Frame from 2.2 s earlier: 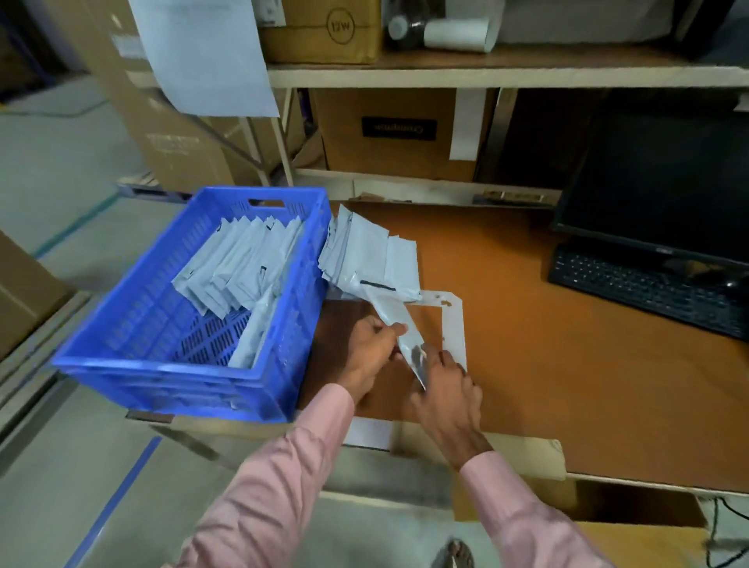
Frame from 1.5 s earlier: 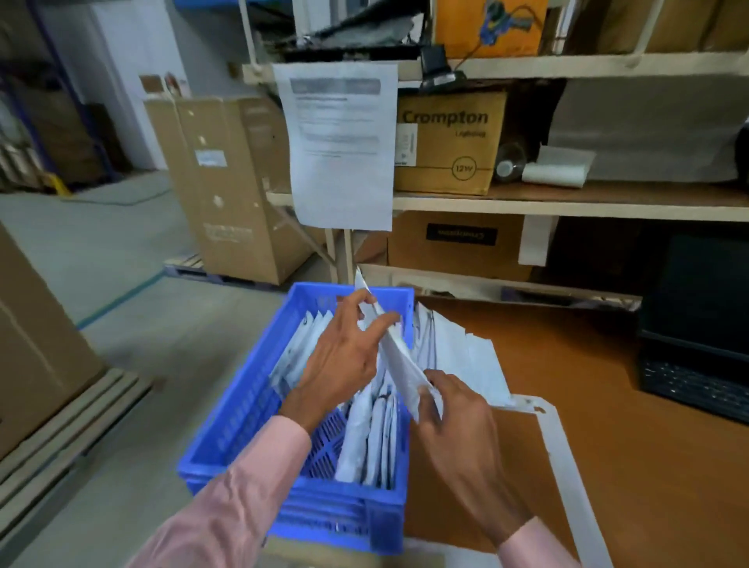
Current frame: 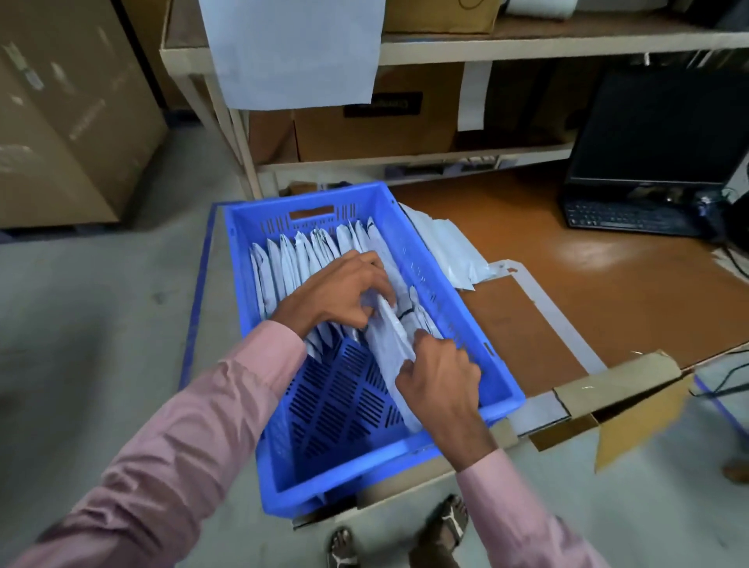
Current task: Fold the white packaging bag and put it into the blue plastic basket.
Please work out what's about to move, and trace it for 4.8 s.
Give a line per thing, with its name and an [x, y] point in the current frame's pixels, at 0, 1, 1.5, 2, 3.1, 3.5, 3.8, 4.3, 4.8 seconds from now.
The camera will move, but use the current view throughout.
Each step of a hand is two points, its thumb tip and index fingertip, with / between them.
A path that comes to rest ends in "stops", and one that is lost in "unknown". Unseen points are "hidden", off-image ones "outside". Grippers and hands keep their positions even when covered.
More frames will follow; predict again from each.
white packaging bag: [392, 351] [386, 369] [386, 376] [386, 374] [402, 365] stops
left hand: [366, 314]/[391, 307] [365, 327]/[378, 314] [363, 333]/[383, 322] [371, 322]/[388, 312] [521, 330]/[514, 293] [552, 306]/[539, 275] [548, 326]/[530, 294] [503, 302]/[479, 297] [504, 286]/[488, 264]
right hand: [414, 360]/[419, 354] [402, 378]/[405, 358] [405, 384]/[406, 352] [392, 363]/[409, 343] [562, 332]/[571, 315] [589, 299]/[592, 285] [570, 302]/[566, 290] [543, 294]/[534, 284] [552, 291]/[541, 284]

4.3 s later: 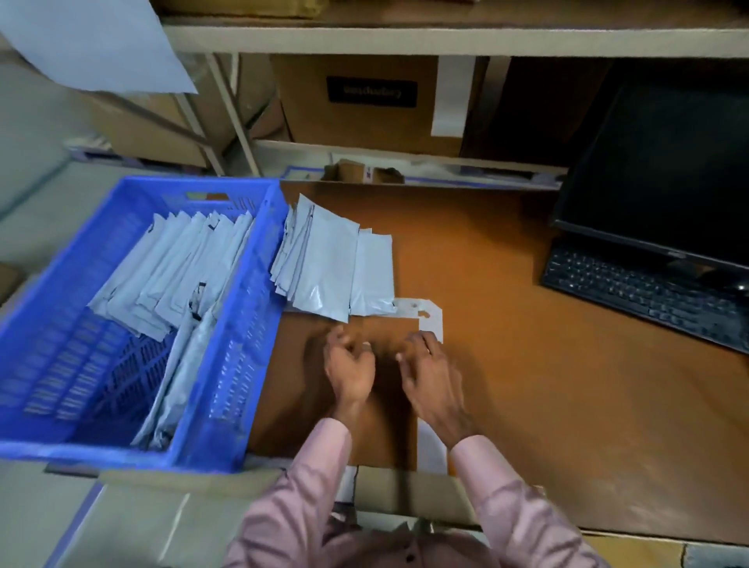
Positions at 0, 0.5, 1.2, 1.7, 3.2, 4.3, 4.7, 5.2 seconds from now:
white packaging bag: [326, 263] [326, 263] [418, 304] [422, 351] [420, 355] [424, 345] [417, 365] [418, 360]
left hand: [366, 347]/[346, 331] [384, 329]/[376, 298] [396, 329]/[399, 318] [363, 342]/[359, 337] [415, 347]/[414, 322] [405, 364]/[420, 341] [411, 362]/[411, 344] [412, 361]/[411, 330]
right hand: [404, 354]/[408, 339] [418, 355]/[419, 342] [439, 378]/[445, 333] [436, 389]/[430, 351] [437, 358]/[442, 328] [450, 372]/[439, 341] [443, 373]/[442, 365] [438, 363]/[442, 335]

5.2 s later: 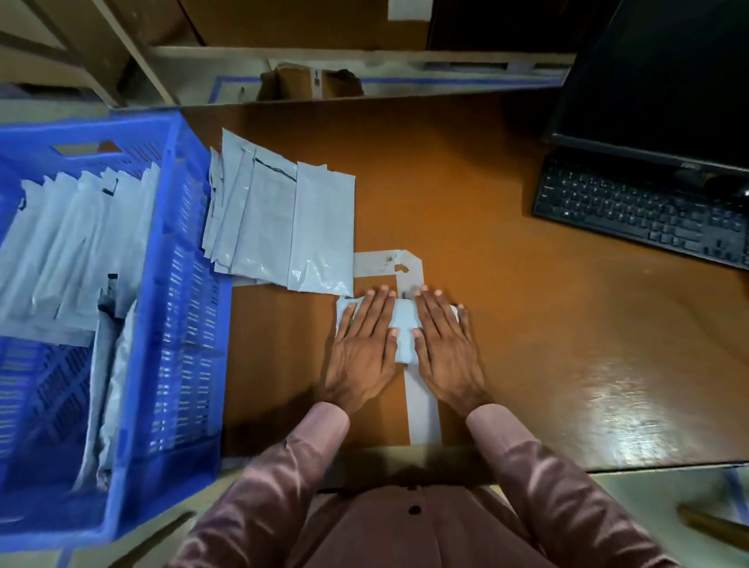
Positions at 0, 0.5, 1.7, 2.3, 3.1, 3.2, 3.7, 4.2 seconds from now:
white packaging bag: [399, 330] [399, 331] [412, 290] [401, 312] [398, 311] [399, 313] [398, 320] [397, 325]
left hand: [392, 330]/[388, 294] [391, 330]/[388, 295] [384, 305]/[392, 275] [389, 312]/[386, 281] [389, 311]/[388, 279] [390, 314]/[387, 280] [378, 329]/[372, 294] [369, 348]/[370, 318]
right hand: [422, 329]/[424, 294] [420, 329]/[420, 294] [441, 301]/[422, 277] [418, 311]/[417, 280] [419, 309]/[418, 278] [420, 312]/[418, 280] [430, 325]/[430, 291] [436, 342]/[437, 310]

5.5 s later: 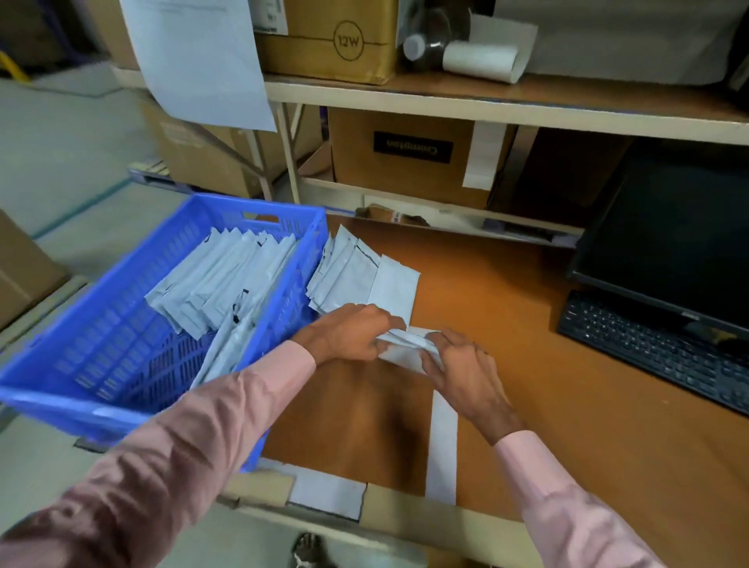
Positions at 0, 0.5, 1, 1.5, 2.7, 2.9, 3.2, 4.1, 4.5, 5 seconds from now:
white packaging bag: [404, 345] [322, 293] [220, 298] [172, 344] [196, 374] [199, 375] [200, 373] [178, 370] [172, 363] [177, 367]
left hand: [387, 345]/[402, 329] [297, 274]/[327, 265] [197, 274]/[230, 272] [148, 310]/[191, 320] [192, 338]/[218, 329] [200, 341]/[223, 335] [207, 342]/[226, 333] [195, 322]/[217, 323] [207, 310]/[224, 308] [209, 310]/[219, 309]
right hand: [423, 349]/[427, 337] [321, 299]/[339, 283] [190, 306]/[215, 295] [144, 343]/[174, 332] [179, 389]/[205, 372] [181, 386]/[208, 371] [186, 378]/[204, 369] [169, 348]/[200, 353] [166, 334]/[194, 341] [183, 363]/[191, 355]

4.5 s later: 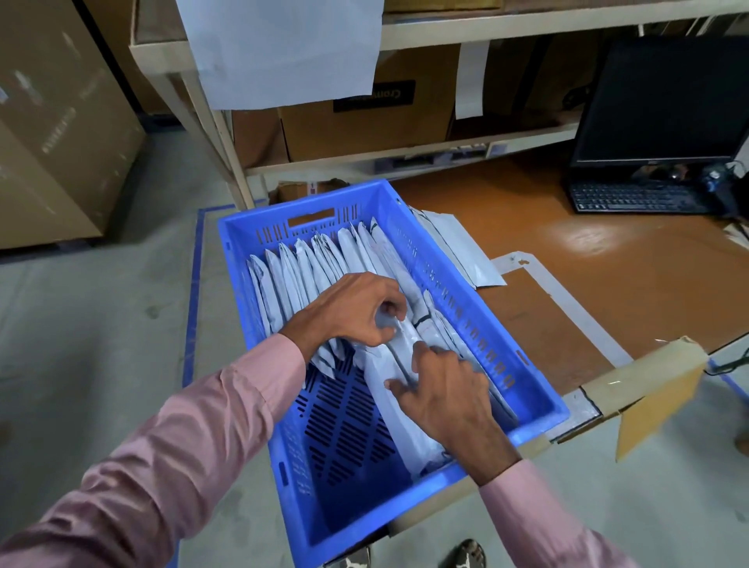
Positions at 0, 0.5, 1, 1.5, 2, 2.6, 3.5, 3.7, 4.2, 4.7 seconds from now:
white packaging bag: [468, 251] [468, 251] [468, 251] [468, 251] [468, 251] [468, 251] [468, 251] [468, 251] [474, 242] [475, 270]
left hand: [390, 329]/[401, 319] [391, 329]/[399, 322] [386, 331]/[397, 328] [370, 379]/[389, 361] [383, 382]/[393, 360] [393, 336]/[409, 325] [493, 268]/[490, 239] [503, 256]/[494, 228] [504, 267]/[488, 250] [523, 289]/[500, 287]
right hand: [386, 375]/[415, 364] [412, 393]/[418, 380] [398, 396]/[416, 382] [398, 412]/[416, 382] [407, 403]/[418, 379] [425, 347]/[433, 340] [525, 270]/[521, 255] [519, 265]/[517, 249] [511, 277]/[494, 258] [541, 318]/[521, 297]

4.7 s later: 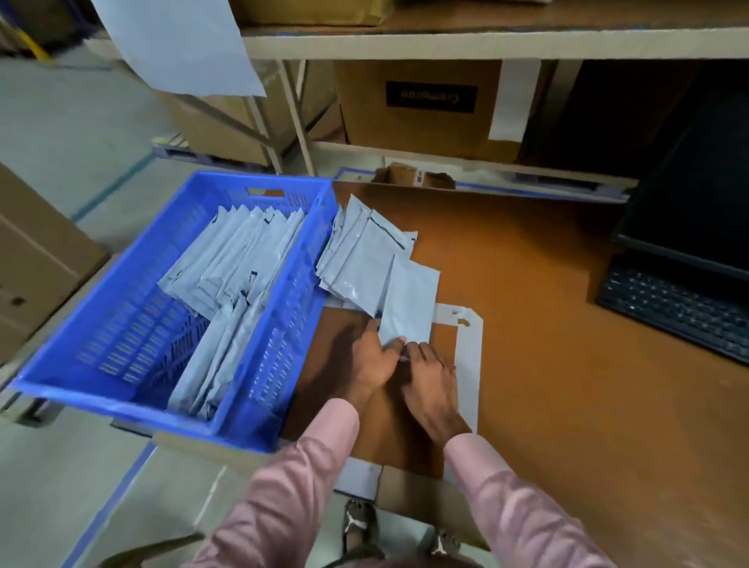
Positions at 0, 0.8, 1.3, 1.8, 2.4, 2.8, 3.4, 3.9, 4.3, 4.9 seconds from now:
white packaging bag: [410, 305] [435, 396] [434, 400] [432, 403] [431, 402] [432, 402] [432, 406] [433, 405] [431, 402] [429, 386]
left hand: [401, 341]/[389, 327] [401, 393]/[405, 372] [404, 394]/[405, 363] [405, 392]/[406, 361] [405, 392]/[406, 361] [427, 397]/[430, 365] [427, 396]/[430, 363] [429, 396]/[430, 363] [404, 400]/[417, 357] [381, 409]/[398, 387]
right hand: [408, 381]/[405, 349] [429, 402]/[442, 379] [425, 402]/[437, 372] [429, 401]/[438, 368] [427, 401]/[437, 369] [452, 404]/[460, 374] [454, 403]/[460, 370] [452, 404]/[458, 370] [445, 402]/[459, 368] [459, 428]/[445, 399]

